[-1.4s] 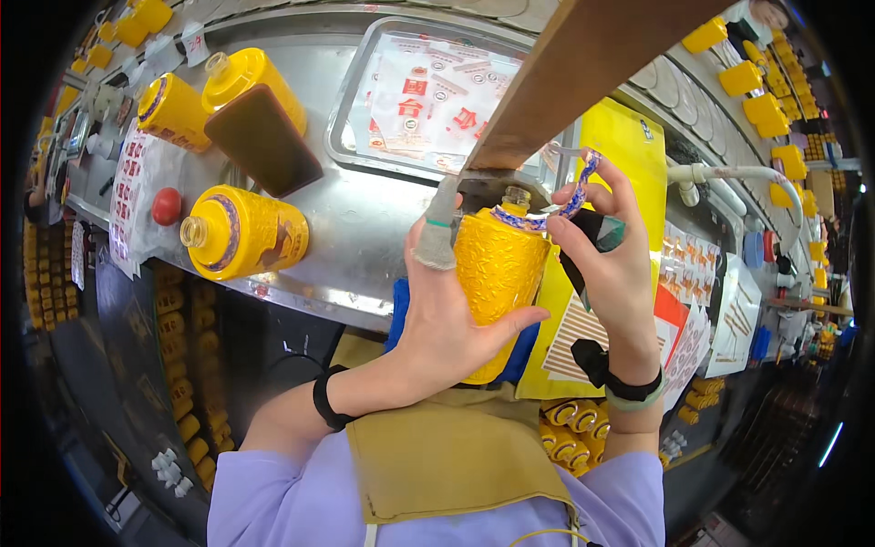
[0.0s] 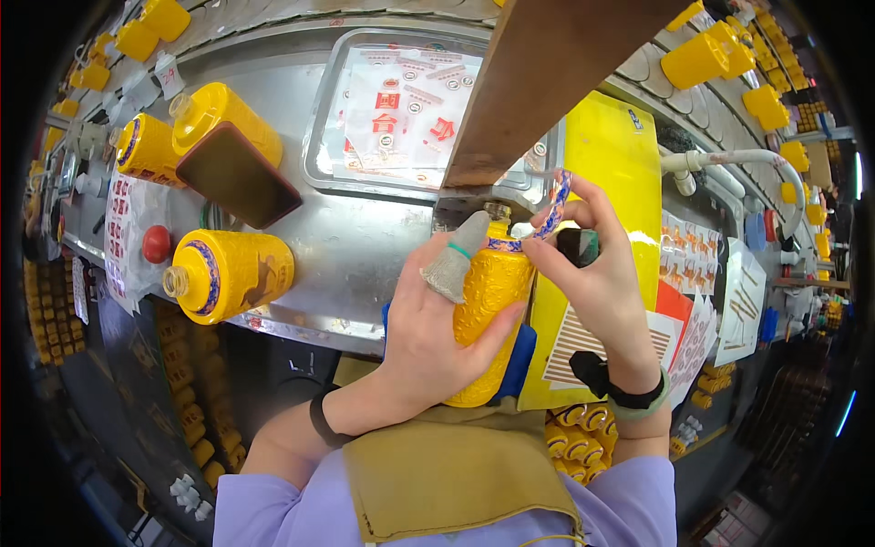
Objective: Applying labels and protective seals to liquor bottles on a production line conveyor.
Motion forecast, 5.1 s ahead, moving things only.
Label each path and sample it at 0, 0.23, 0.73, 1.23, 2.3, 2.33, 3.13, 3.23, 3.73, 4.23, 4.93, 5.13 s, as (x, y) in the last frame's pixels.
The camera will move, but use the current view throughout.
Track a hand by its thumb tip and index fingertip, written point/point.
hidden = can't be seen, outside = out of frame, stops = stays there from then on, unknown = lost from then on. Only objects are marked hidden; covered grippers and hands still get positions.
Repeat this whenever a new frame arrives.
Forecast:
yellow embossed liquor bottle: (489, 304) (488, 305) (478, 310) (483, 309) (481, 323) (481, 322) (466, 315) (471, 318) (463, 312) (473, 310) stops
blue patterned decal strip: (533, 235) (520, 244) (502, 247) (501, 244) (488, 245) (488, 243) (476, 241) (475, 243) (478, 238) (494, 244) stops
small green scraper: (581, 246) (612, 259) (577, 298) (564, 301) (540, 305) (540, 303) (539, 295) (533, 296) (540, 281) (570, 299) (571, 299) (595, 294)
left hand: (507, 310)/(479, 236) (505, 307)/(472, 229) (481, 303)/(447, 224) (503, 319)/(480, 240) (489, 308)/(477, 243) (487, 307)/(475, 245) (450, 302)/(432, 232) (472, 318)/(454, 244) (452, 302)/(431, 220) (475, 313)/(448, 238) (493, 317)/(474, 244) (480, 316)/(456, 230)
right hand: (532, 251)/(555, 189) (568, 253)/(585, 250) (534, 275)/(533, 254) (520, 278)/(518, 249) (504, 280)/(506, 246) (503, 279)/(507, 246) (509, 267)/(513, 240) (492, 274)/(498, 245) (524, 256)/(528, 243) (532, 268)/(535, 253) (531, 269)/(529, 250) (560, 256)/(556, 240)

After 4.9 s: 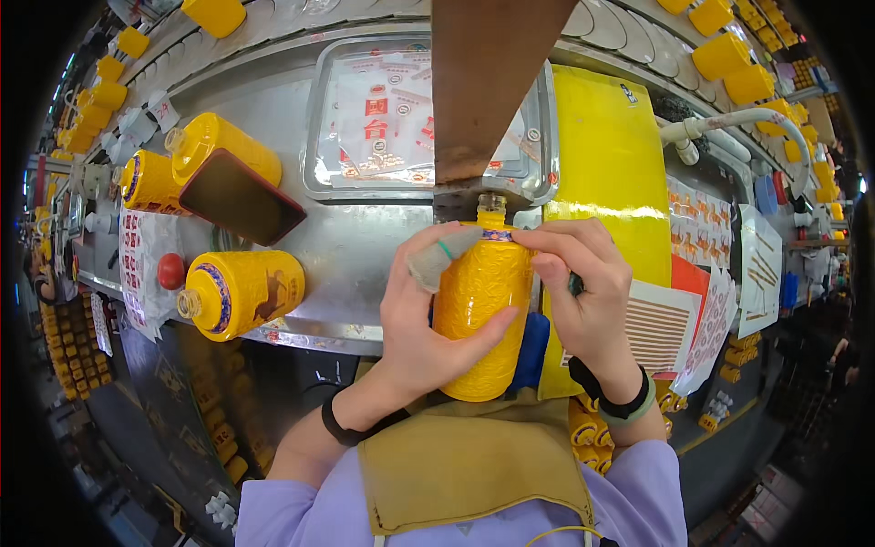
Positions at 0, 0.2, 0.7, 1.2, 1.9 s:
small green scraper: (576, 283) (600, 276) (602, 274) (585, 283) (567, 295)
left hand: (499, 309)/(471, 238) (486, 309)/(451, 226) (488, 308)/(456, 223) (497, 303)/(464, 228) (479, 302)/(477, 237)
right hand: (532, 257)/(528, 238) (559, 241)/(554, 225) (561, 243)/(560, 234) (533, 259)/(539, 241) (517, 274)/(518, 237)

